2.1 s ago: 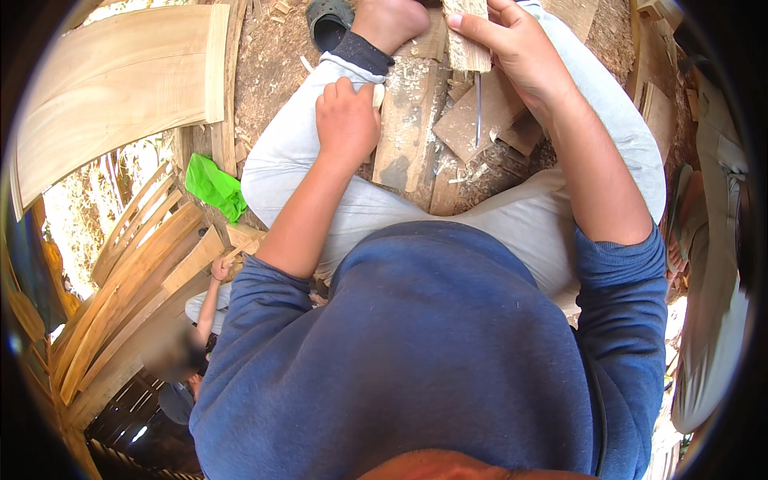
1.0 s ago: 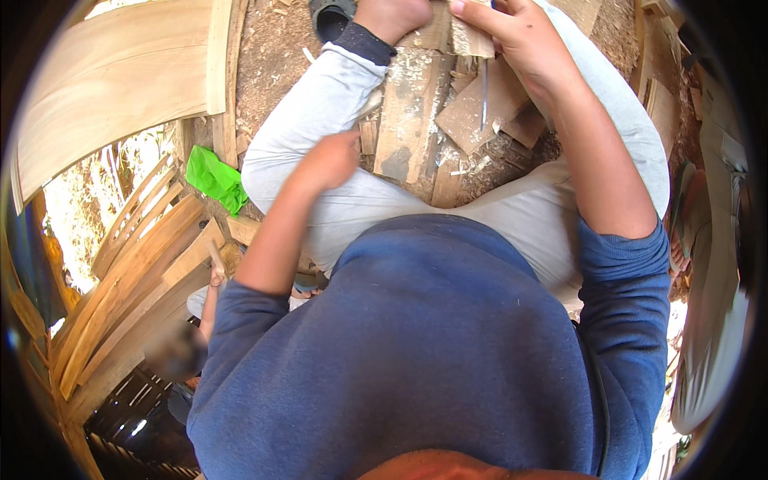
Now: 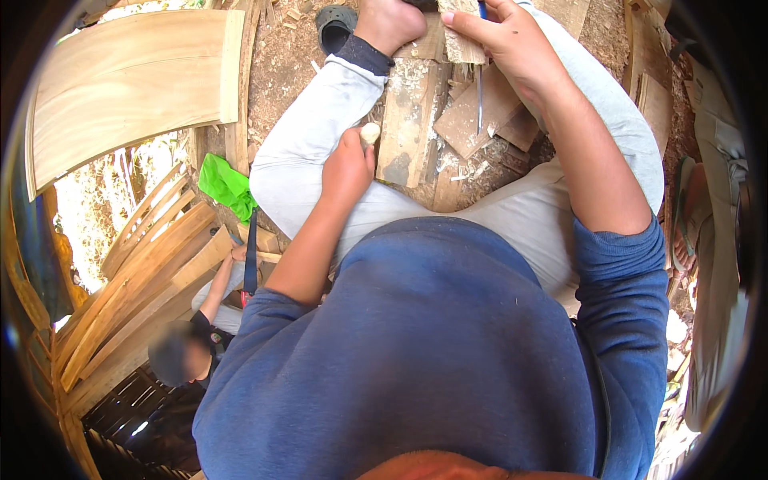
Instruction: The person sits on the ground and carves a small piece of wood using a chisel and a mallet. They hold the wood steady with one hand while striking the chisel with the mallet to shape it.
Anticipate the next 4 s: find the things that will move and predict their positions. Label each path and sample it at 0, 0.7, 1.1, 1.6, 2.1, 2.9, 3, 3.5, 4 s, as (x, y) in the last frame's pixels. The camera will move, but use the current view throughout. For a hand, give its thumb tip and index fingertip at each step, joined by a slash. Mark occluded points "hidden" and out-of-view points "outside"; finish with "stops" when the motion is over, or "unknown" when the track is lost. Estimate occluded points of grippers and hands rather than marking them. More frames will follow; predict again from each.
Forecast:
blue-handled chisel: (480, 72) (502, 58) (521, 53) (503, 62) (438, 100) (348, 98) (356, 113) (368, 136) (360, 146)
flat wooden block mallet: (463, 26) (494, 12) (514, 8) (486, 28) (421, 63) hidden hidden hidden hidden
small carved wooden peg: (370, 134) (382, 149) (401, 139) (411, 131) (413, 130) (417, 127) (419, 128) (416, 125) (414, 122)
left hand: (369, 150)/(358, 134) (396, 161)/(376, 133) (414, 150)/(398, 128) (417, 144)/(407, 122) (432, 117)/(424, 95) (410, 107)/(408, 107) (415, 113)/(410, 111) (424, 120)/(416, 117) (409, 106)/(397, 105)
right hand: (448, 15)/outside outside outside outside (406, 49)/(398, 21) outside outside outside outside

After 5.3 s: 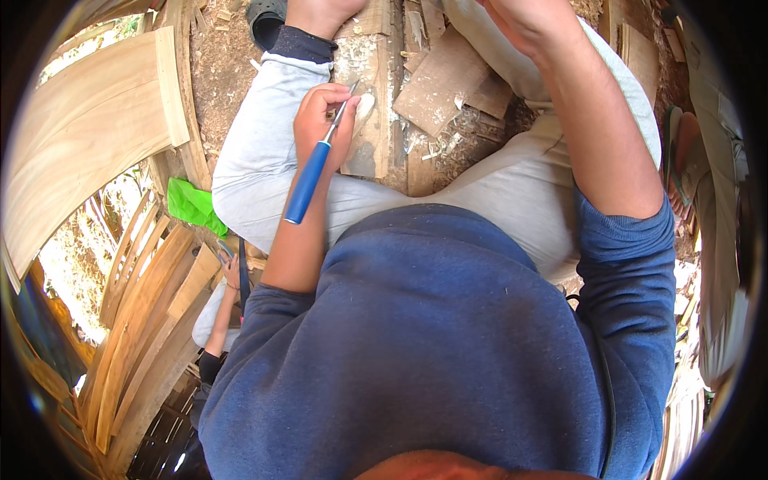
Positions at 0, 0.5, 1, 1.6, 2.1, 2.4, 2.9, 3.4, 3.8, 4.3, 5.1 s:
blue-handled chisel: (320, 151) (319, 158) (329, 142) (306, 133) (256, 130) (282, 123) (298, 137) (295, 132) (309, 139) (296, 137) (294, 123)
small carved wooden peg: (362, 110) (366, 108) (364, 101) (347, 128) (345, 127) (345, 129) (354, 129) (355, 126) (362, 98) (357, 118) (359, 107)
left hand: (356, 100)/(347, 99) (360, 116)/(356, 110) (360, 96)/(360, 89) (335, 87)/(343, 79) (290, 99)/(322, 98) (321, 94)/(342, 96) (339, 91)/(348, 87) (331, 87)/(338, 86) (343, 87)/(347, 87) (332, 91)/(347, 88) (337, 78)/(345, 81)

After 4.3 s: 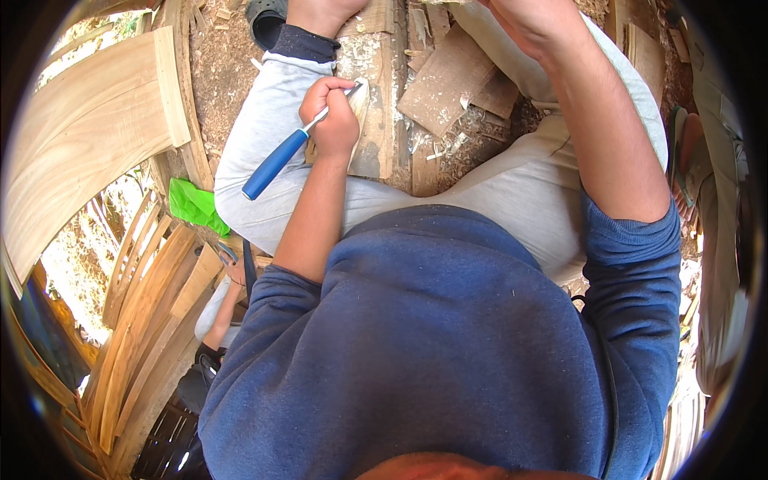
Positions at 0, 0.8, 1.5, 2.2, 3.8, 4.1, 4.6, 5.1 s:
blue-handled chisel: (299, 138) (296, 123) (278, 105) (240, 131) hidden (229, 131) (228, 141) (228, 150)
flat wooden block mallet: (442, 2) (442, 3) (322, 31) (200, 102) (156, 156) (208, 122) (207, 143) (144, 157)
small carved wooden peg: (360, 118) (362, 107) (357, 114) (352, 121) (346, 143) (349, 144) hidden hidden
left hand: (335, 91)/(350, 87) (340, 78)/(347, 80) (347, 69)/(353, 74) (344, 66)/(343, 60) (367, 73)/(332, 44) (367, 71)/(338, 43) (367, 70)/(345, 45) (365, 74)/(343, 49)
right hand: outside outside outside (258, 91)/(263, 66) (225, 146)/(224, 110) (222, 126)/(197, 97) (225, 161)/(197, 115) (212, 159)/(222, 115)

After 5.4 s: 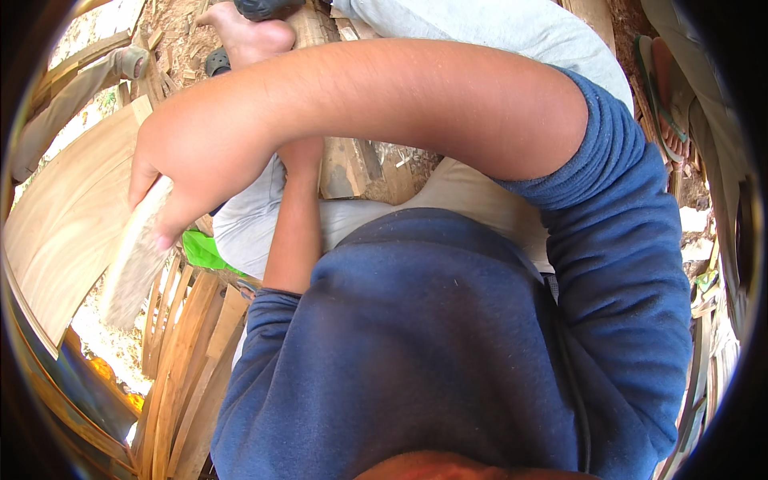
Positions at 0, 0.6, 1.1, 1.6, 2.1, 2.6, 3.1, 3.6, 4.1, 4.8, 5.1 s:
blue-handled chisel: (216, 210) (205, 191) (267, 128) (250, 135) (232, 142) (237, 140) hidden hidden hidden (242, 137) (239, 140)
flat wooden block mallet: (139, 240) (160, 193) (142, 186) (148, 213) (118, 171) (113, 175) (111, 195) (123, 189) (162, 185) (164, 167) (171, 157)
left hand: (314, 103)/(292, 86) (295, 103)/(292, 92) (305, 99)/(299, 87) (308, 100)/(301, 90) (297, 100)/(306, 101) (302, 98)/(306, 93) (318, 107)/(308, 93) (322, 107)/(306, 89) (327, 107)/(307, 82) (305, 101)/(311, 97) (304, 104)/(310, 108)
right hand: (174, 236)/(184, 195) (180, 194)/(194, 153) (159, 199)/(174, 155) (176, 213)/(170, 186) (156, 182)/(147, 159) (130, 188)/(140, 162) (165, 189)/(172, 163) (160, 188)/(160, 167) (165, 187)/(165, 173) (150, 188)/(135, 167) (180, 157)/(148, 141)

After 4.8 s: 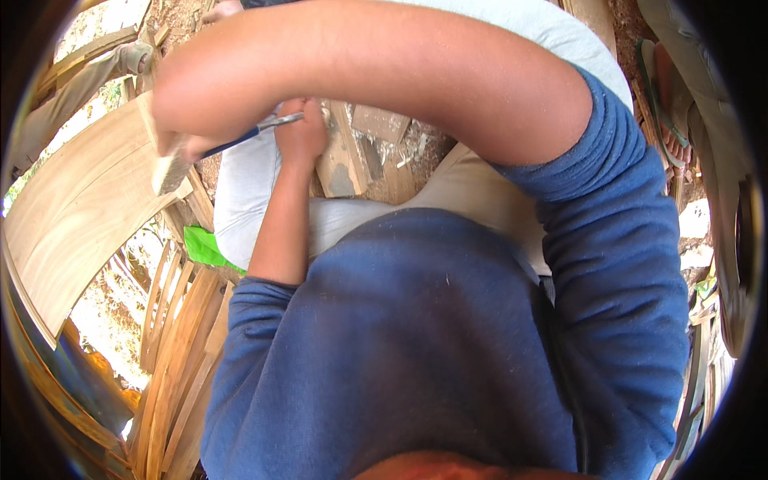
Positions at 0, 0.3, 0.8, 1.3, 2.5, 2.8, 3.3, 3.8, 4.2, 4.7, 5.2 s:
blue-handled chisel: (246, 134) (243, 138) (257, 116) (279, 93) (243, 130) (239, 133) (236, 165) (249, 187) (242, 189) (256, 182) (265, 168)
flat wooden block mallet: (168, 162) (175, 152) (126, 175) (52, 196) (249, 26) (306, 9) (240, 68) (309, 10) (268, 46) (285, 51) (273, 83)
small carved wooden peg: hidden hidden hidden (299, 158) (315, 128) (319, 120) (311, 124) (303, 127) (304, 131) (308, 126) (308, 125)
left hand: (309, 100)/(315, 96) (308, 103)/(314, 107) (314, 96)/(319, 98) (321, 91)/(325, 94) (302, 106)/(309, 110) (299, 112)/(307, 114) (284, 116)/(294, 113) (273, 123)/(277, 116) (274, 129)/(277, 123) (283, 127)/(285, 120) (289, 121)/(291, 115)
right hand: (154, 182)/(140, 161) (184, 153)/(152, 136) (151, 128)/(135, 98) (170, 152)/(171, 118) (217, 21)/(231, 9) (297, 2)/outside (271, 84)/(282, 62) (299, 29)/(312, 16) (313, 57)/(318, 25) (335, 71)/(330, 32) (319, 121)/(304, 117)

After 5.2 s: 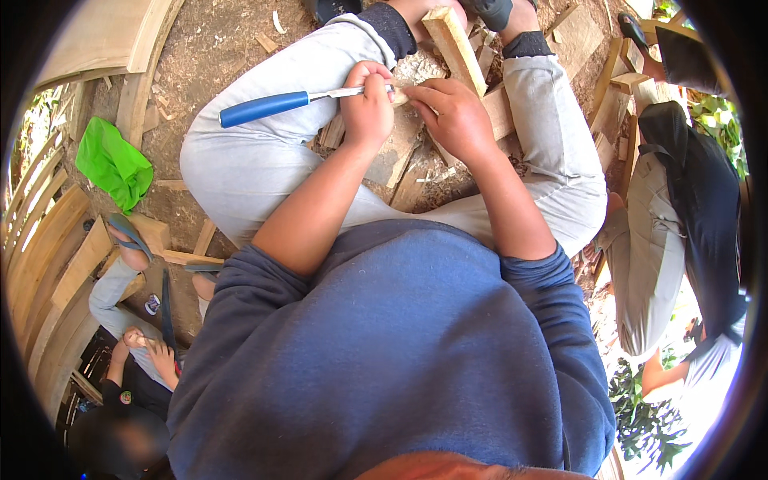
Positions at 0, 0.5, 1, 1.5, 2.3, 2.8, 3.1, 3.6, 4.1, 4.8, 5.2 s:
blue-handled chisel: (304, 98) (305, 96) (304, 98) (301, 96) (455, 37) (546, 184) (510, 177) (485, 189) (463, 206) (472, 219) (471, 225)
small carved wooden peg: (398, 97) (397, 98) (396, 98) (397, 97) (409, 73) (398, 85) (415, 101) (424, 99) (398, 161) (430, 177) (408, 164)
left hand: (377, 77)/(388, 75) (378, 79)/(389, 78) (377, 79)/(390, 79) (376, 79)/(388, 81) (422, 99)/(406, 75) (382, 96)/(385, 82) (418, 104)/(411, 84) (443, 106)/(423, 80) (418, 132)/(418, 123) (446, 179)/(442, 160) (436, 156)/(434, 159)
right hand: (416, 104)/(409, 90) (410, 106)/(407, 97) (411, 104)/(411, 100) (472, 67)/(470, 56) (412, 54)/(418, 39) (547, 191)/(544, 172) (516, 198)/(512, 160) (483, 207)/(482, 177) (460, 221)/(455, 186) (469, 237)/(467, 202) (467, 240)/(466, 207)

